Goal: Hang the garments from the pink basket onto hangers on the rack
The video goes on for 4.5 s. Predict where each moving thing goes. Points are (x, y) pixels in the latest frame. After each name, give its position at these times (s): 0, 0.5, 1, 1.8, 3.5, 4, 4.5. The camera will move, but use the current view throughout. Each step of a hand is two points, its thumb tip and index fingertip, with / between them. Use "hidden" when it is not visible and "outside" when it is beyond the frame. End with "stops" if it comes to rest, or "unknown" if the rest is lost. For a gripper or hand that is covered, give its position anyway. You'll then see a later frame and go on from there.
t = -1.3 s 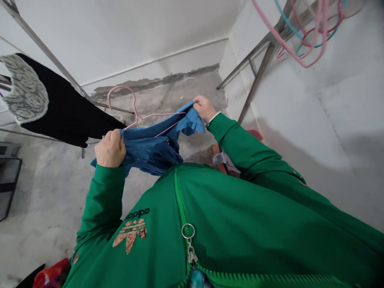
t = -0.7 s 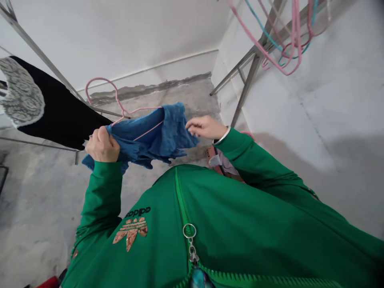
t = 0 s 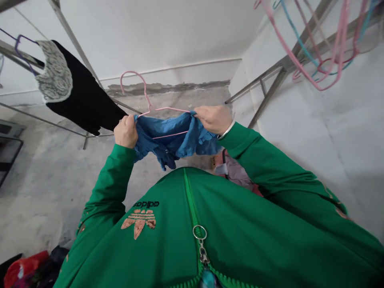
blue blouse: (168, 139) (177, 133) (186, 127) (186, 123) (179, 127) (169, 108) (152, 106)
pink hanger: (153, 114) (162, 105) (189, 81) (166, 80) (162, 88) (161, 80) (139, 72)
left hand: (134, 121)/(135, 118) (136, 128)/(138, 121) (132, 123)/(131, 112) (138, 104)/(141, 103) (136, 105)/(133, 97) unknown
right hand: (196, 115)/(195, 115) (211, 103)/(208, 102) (234, 88)/(227, 89) (237, 71)/(227, 72) (223, 93)/(219, 97) (208, 98)/(205, 97) (185, 93)/(188, 96)

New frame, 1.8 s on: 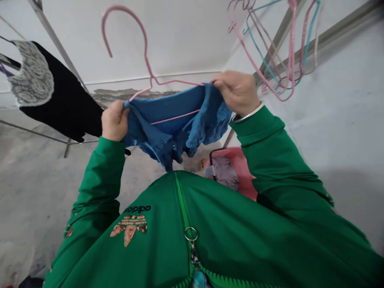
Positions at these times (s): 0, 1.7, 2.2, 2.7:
blue blouse: (174, 128) (168, 131) (158, 114) (142, 112)
pink hanger: (155, 88) (151, 96) (150, 88) (128, 80)
left hand: (128, 110)/(131, 109) (126, 111)/(122, 103) unknown
right hand: (216, 83)/(208, 84) (206, 101)/(203, 105) (193, 105)/(190, 105) (173, 101)/(175, 103)

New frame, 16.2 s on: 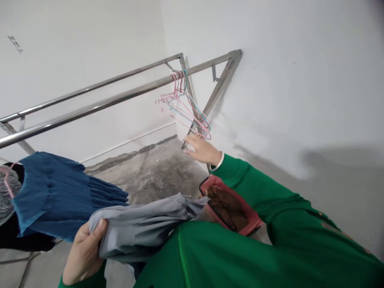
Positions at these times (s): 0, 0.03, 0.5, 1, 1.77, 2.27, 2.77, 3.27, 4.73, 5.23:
light grey garment: (141, 226) (144, 228) (141, 229) (132, 216) (129, 191) (135, 201) (155, 194) (157, 184) (119, 196) (142, 203)
pink hanger: (179, 108) (179, 108) (180, 108) (176, 118) (175, 203) (165, 207) (169, 175) (171, 166) (159, 152) (127, 175)
left hand: (106, 217)/(120, 209) (110, 216)/(121, 209) (124, 212)/(124, 207) (110, 182)/(106, 183) (112, 167)/(116, 167) (115, 177)/(115, 177) (118, 186)/(118, 184) (133, 186)/(133, 185) (122, 182)/(122, 171) (102, 207)/(97, 200)
right hand: (184, 151)/(181, 143) (184, 144)/(183, 135) (194, 115)/(192, 113) (196, 137)/(194, 136) (184, 189)/(180, 192) (167, 194)/(167, 196) (171, 167)/(172, 168) (171, 160)/(172, 162) (152, 207)/(155, 206) (167, 160)/(170, 163)

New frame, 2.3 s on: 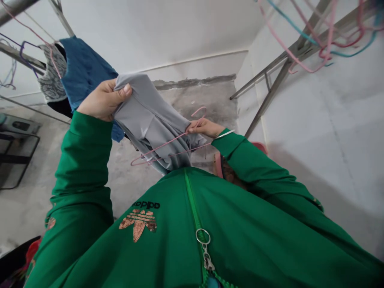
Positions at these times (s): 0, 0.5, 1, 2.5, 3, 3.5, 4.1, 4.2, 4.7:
light grey garment: (153, 124) (174, 126) (181, 117) (141, 114) (160, 130) (170, 117) (168, 108) (166, 108) (155, 102)
pink hanger: (180, 142) (199, 112) (207, 101) (202, 68) (151, 93) (163, 97) (155, 71) (151, 70) (140, 69)
left hand: (134, 84)/(137, 88) (139, 101)/(141, 101) (154, 106)/(155, 107) (140, 93)/(143, 80) (122, 115)/(120, 108) (125, 111)/(129, 96) (127, 96)/(124, 87) (125, 96)/(121, 87) (114, 106)/(109, 88)
right hand: (188, 132)/(186, 134) (206, 104)/(208, 105) (212, 94)/(211, 97) (169, 138)/(172, 139) (205, 96)/(207, 101) unknown

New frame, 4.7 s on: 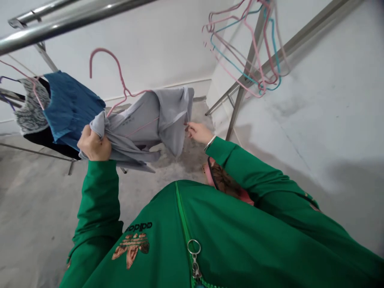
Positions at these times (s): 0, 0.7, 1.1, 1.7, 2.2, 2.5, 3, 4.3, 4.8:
light grey garment: (144, 126) (157, 143) (155, 144) (174, 137) (175, 140) (174, 147) (173, 150) (166, 146) (161, 147)
pink hanger: (129, 100) (149, 116) (160, 112) (177, 107) (192, 108) (194, 112) hidden (178, 114) (167, 113)
left hand: (104, 133)/(99, 117) (114, 133)/(112, 128) (101, 123)/(100, 117) (150, 161)/(151, 150) (112, 145)/(115, 140) (108, 148)/(114, 146) (120, 146)/(121, 151) (131, 134)/(131, 132) (122, 133)/(124, 134)
right hand: (187, 132)/(181, 128) (190, 116)/(186, 112) (201, 119)/(192, 121) (208, 115)/(202, 116) (216, 121)/(213, 119) (216, 124)/(217, 123) unknown

